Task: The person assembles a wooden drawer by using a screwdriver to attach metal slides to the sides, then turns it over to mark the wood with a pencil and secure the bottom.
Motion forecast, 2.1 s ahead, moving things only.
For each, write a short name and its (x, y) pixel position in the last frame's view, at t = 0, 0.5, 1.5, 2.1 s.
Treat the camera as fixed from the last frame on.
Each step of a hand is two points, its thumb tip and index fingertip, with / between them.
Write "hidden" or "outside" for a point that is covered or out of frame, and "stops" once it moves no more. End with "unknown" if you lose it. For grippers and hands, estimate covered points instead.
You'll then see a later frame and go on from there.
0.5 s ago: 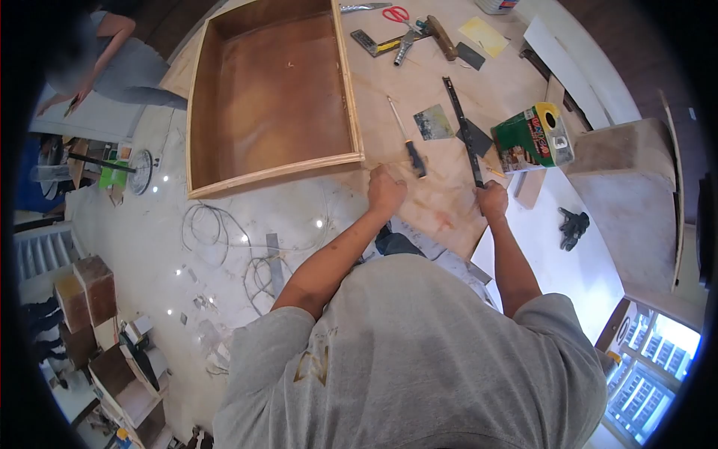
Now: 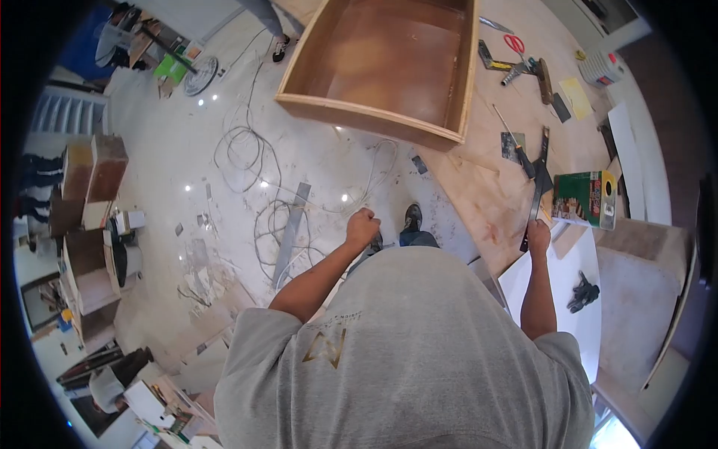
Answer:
black metal drawer slide: (538, 189) (554, 214) (549, 284) (549, 286)
left hand: (377, 220)/(373, 215) (358, 241)/(355, 238) (344, 248)/(341, 248) (352, 243)/(349, 249)
right hand: (532, 221)/(532, 227) (531, 258)/(525, 263) (536, 281)/(537, 285) (508, 219)/(510, 216)

